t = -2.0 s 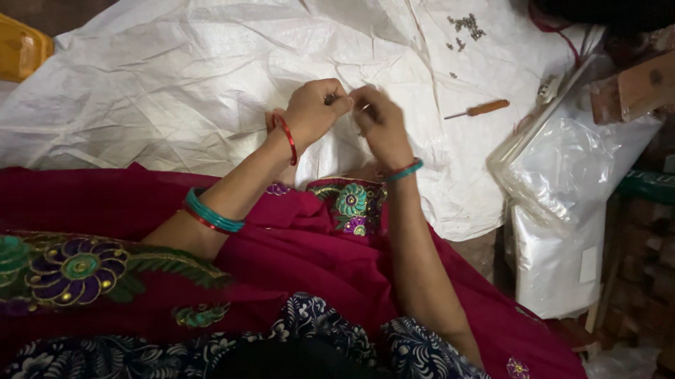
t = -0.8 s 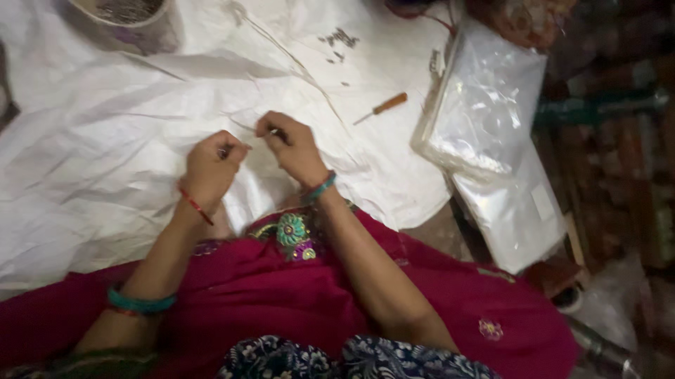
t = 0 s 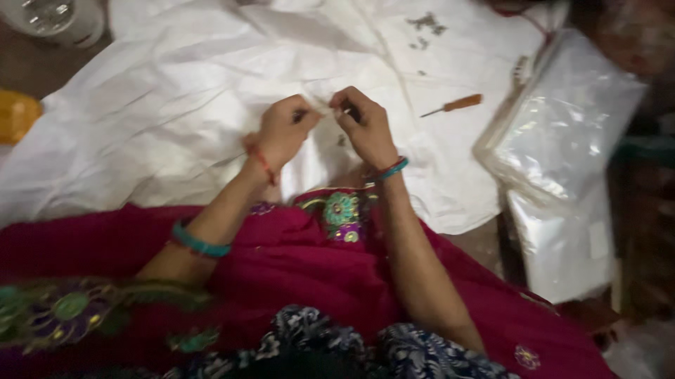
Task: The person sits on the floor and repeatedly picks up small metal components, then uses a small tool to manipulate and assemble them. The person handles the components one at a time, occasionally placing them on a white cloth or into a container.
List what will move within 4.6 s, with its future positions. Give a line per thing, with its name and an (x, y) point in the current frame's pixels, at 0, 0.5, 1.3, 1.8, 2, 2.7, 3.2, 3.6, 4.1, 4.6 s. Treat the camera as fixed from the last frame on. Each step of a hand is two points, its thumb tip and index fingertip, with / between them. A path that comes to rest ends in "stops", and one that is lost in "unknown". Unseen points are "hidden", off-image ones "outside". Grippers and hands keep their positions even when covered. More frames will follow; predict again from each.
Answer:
handful of small metal components: (298, 116) (303, 114) (313, 125) (319, 130) (310, 116) (313, 117) (313, 116) (308, 116) hidden hidden
thin wire strung with small metal pieces: (329, 106) (331, 114) (334, 109) (335, 106) (336, 105) (342, 109) (333, 112) (332, 114) (345, 105) hidden
left hand: (317, 114)/(314, 118) (321, 110)/(317, 115) (302, 84)/(328, 101) (323, 100)/(331, 114) (333, 113)/(334, 105) (332, 110)/(331, 116) (328, 111)/(326, 117) (325, 109)/(323, 118) (320, 96)/(330, 111) (321, 94)/(333, 122)
right hand: (337, 121)/(331, 111) (336, 121)/(331, 111) (329, 122)/(324, 111) (330, 117)/(332, 112) (336, 109)/(340, 103) (343, 114)/(347, 95) (342, 121)/(338, 113) (338, 120)/(334, 112) (344, 112)/(344, 105) (320, 131)/(318, 120)

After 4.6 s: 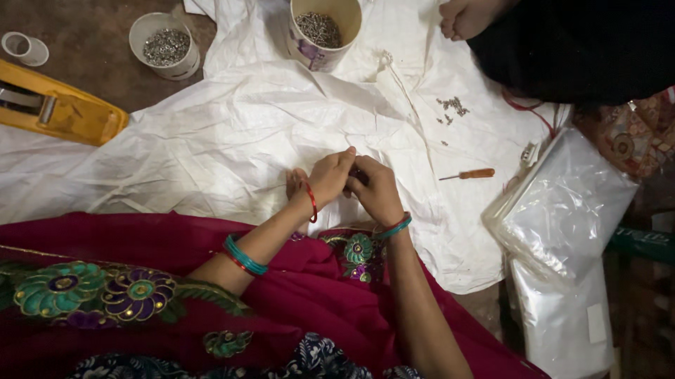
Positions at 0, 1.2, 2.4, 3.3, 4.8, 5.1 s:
handful of small metal components: hidden (340, 180) (335, 166) (333, 162) hidden (339, 167)
left hand: (352, 148)/(357, 173) (349, 161)/(354, 171) (353, 166)/(351, 176) (352, 160)/(352, 169) (355, 163)/(356, 175) (360, 167)/(360, 175)
right hand: (346, 179)/(346, 169) (358, 164)/(359, 162) (369, 171)/(367, 163) (368, 167)/(367, 162) (360, 165)/(363, 169) (366, 163)/(365, 162)

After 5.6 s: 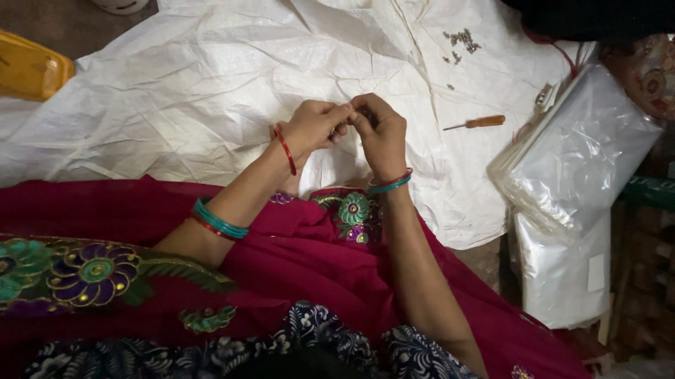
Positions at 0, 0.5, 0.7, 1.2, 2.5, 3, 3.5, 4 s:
handful of small metal components: (334, 132) (332, 116) (331, 110) (330, 112) (342, 128) (338, 130) (326, 130) (313, 130)
thin wire strung with small metal pieces: (355, 112) (352, 112) (356, 113) (363, 111) (351, 118) (365, 113) (359, 105) (336, 104)
left hand: (348, 107)/(352, 122) (350, 108)/(347, 122) (353, 107)/(349, 120) (350, 107)/(346, 120) (341, 111)/(352, 96) (343, 111)/(360, 100) (353, 110)/(350, 124) (332, 106)/(334, 120)
right hand: (352, 114)/(355, 106) (358, 121)/(357, 112) (357, 127)/(354, 110) (365, 115)/(362, 106) (350, 117)/(349, 115) (377, 107)/(377, 107) (359, 114)/(356, 103) (339, 110)/(338, 109)

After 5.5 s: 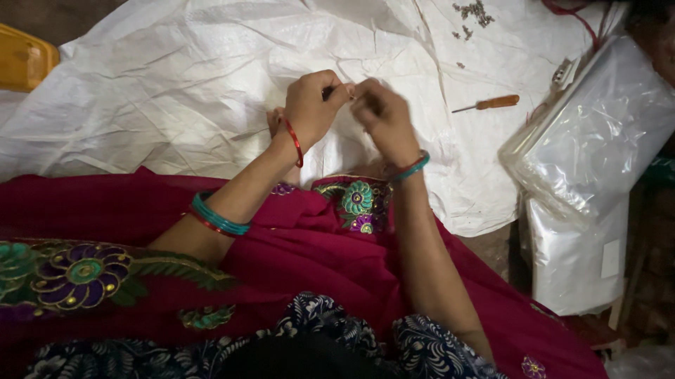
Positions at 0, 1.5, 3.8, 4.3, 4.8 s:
handful of small metal components: (326, 94) (329, 94) (317, 88) (306, 63) (323, 69)
left hand: (352, 86)/(344, 95) (353, 87)/(344, 97) (328, 70)/(338, 69) (321, 52)/(338, 37) (337, 46)/(350, 51)

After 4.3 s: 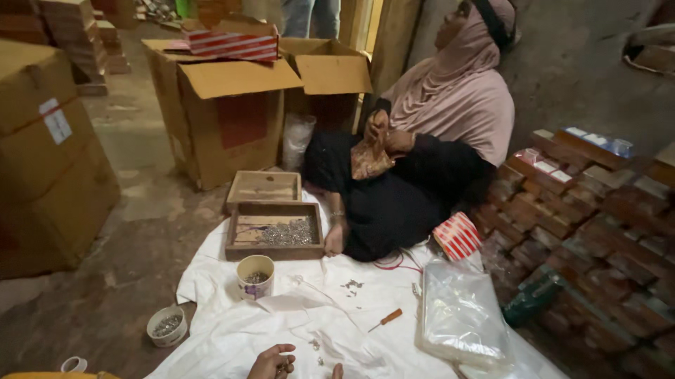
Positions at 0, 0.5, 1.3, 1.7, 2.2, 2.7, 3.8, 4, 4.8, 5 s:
handful of small metal components: (283, 368) (295, 366) hidden hidden (311, 369) hidden hidden hidden hidden hidden
left hand: (291, 355)/(300, 342) (300, 346)/(309, 346) (299, 328)/(314, 347) (312, 331)/(319, 358) (318, 341)/(323, 352) (323, 345)/(321, 357) (324, 348)/(321, 358) (322, 347)/(319, 357) (317, 356)/(313, 363) (317, 355)/(313, 363)

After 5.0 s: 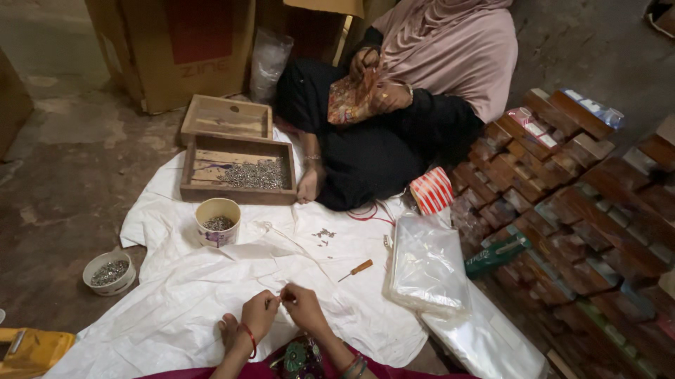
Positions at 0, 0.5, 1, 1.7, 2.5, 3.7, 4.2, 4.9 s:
left hand: (281, 294)/(277, 302) (282, 295)/(278, 302) (280, 295)/(276, 302) (282, 295)/(280, 301) (278, 293)/(285, 305) (276, 290)/(288, 310) (275, 290)/(288, 303) (282, 296)/(282, 307)
right hand: (284, 302)/(282, 296) (286, 304)/(284, 296) (285, 304)/(282, 297) (285, 300)/(286, 297) (287, 298)/(286, 295) (276, 315)/(274, 312) (282, 300)/(285, 301) (291, 297)/(290, 295)

